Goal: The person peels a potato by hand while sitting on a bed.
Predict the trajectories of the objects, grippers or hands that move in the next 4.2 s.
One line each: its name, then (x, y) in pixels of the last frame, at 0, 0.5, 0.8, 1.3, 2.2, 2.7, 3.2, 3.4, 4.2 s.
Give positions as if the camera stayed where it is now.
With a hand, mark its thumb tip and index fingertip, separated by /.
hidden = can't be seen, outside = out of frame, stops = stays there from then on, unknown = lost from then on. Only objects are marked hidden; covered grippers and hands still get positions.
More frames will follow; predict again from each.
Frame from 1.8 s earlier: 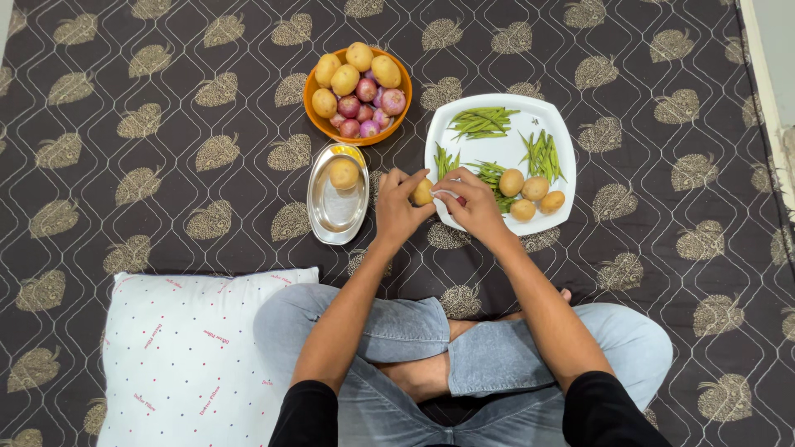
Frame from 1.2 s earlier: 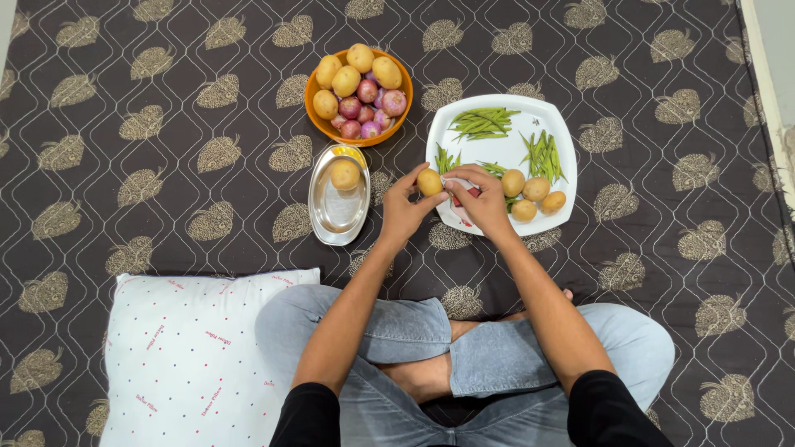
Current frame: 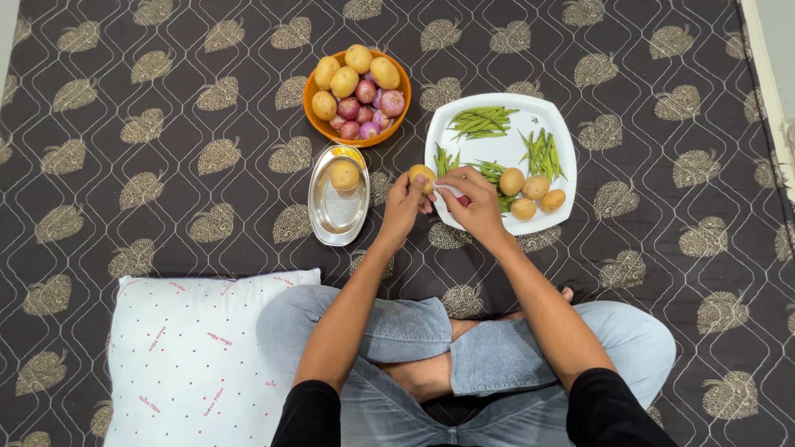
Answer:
left hand: (420, 175)/(429, 179) (426, 177)/(433, 184) (424, 177)/(432, 181) (424, 177)/(432, 180) (434, 182)/(435, 168) (435, 184)/(435, 168) (439, 198)/(425, 167) (439, 191)/(428, 162) (443, 199)/(428, 171)

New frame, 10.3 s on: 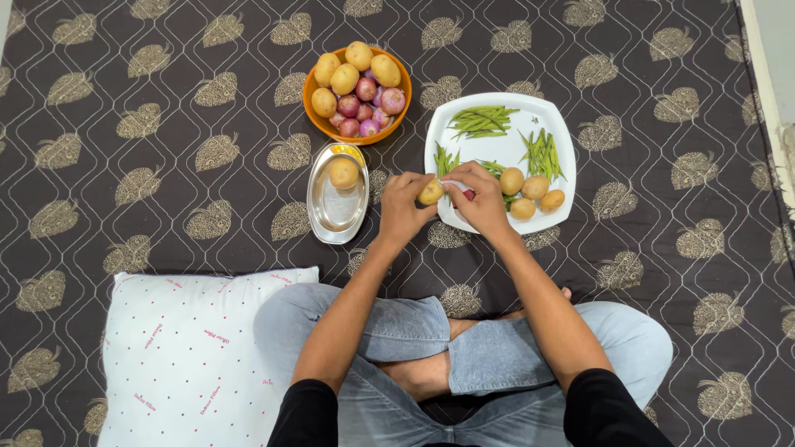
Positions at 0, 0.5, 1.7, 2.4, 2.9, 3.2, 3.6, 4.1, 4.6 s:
left hand: (435, 205)/(433, 178) (431, 202)/(429, 174) (437, 199)/(428, 178) (428, 201)/(431, 172) (435, 204)/(427, 177) (437, 202)/(427, 179) (438, 198)/(425, 171) (425, 177)/(432, 175) (425, 175)/(428, 180)

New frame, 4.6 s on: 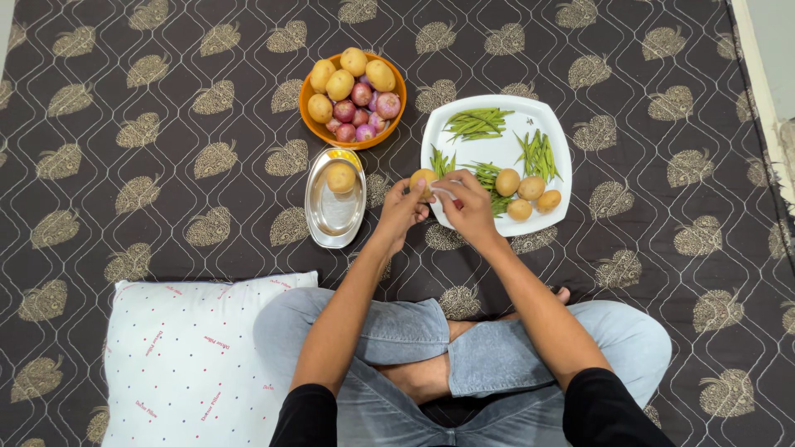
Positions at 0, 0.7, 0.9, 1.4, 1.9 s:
left hand: (421, 180)/(424, 184) (438, 201)/(426, 173) stops

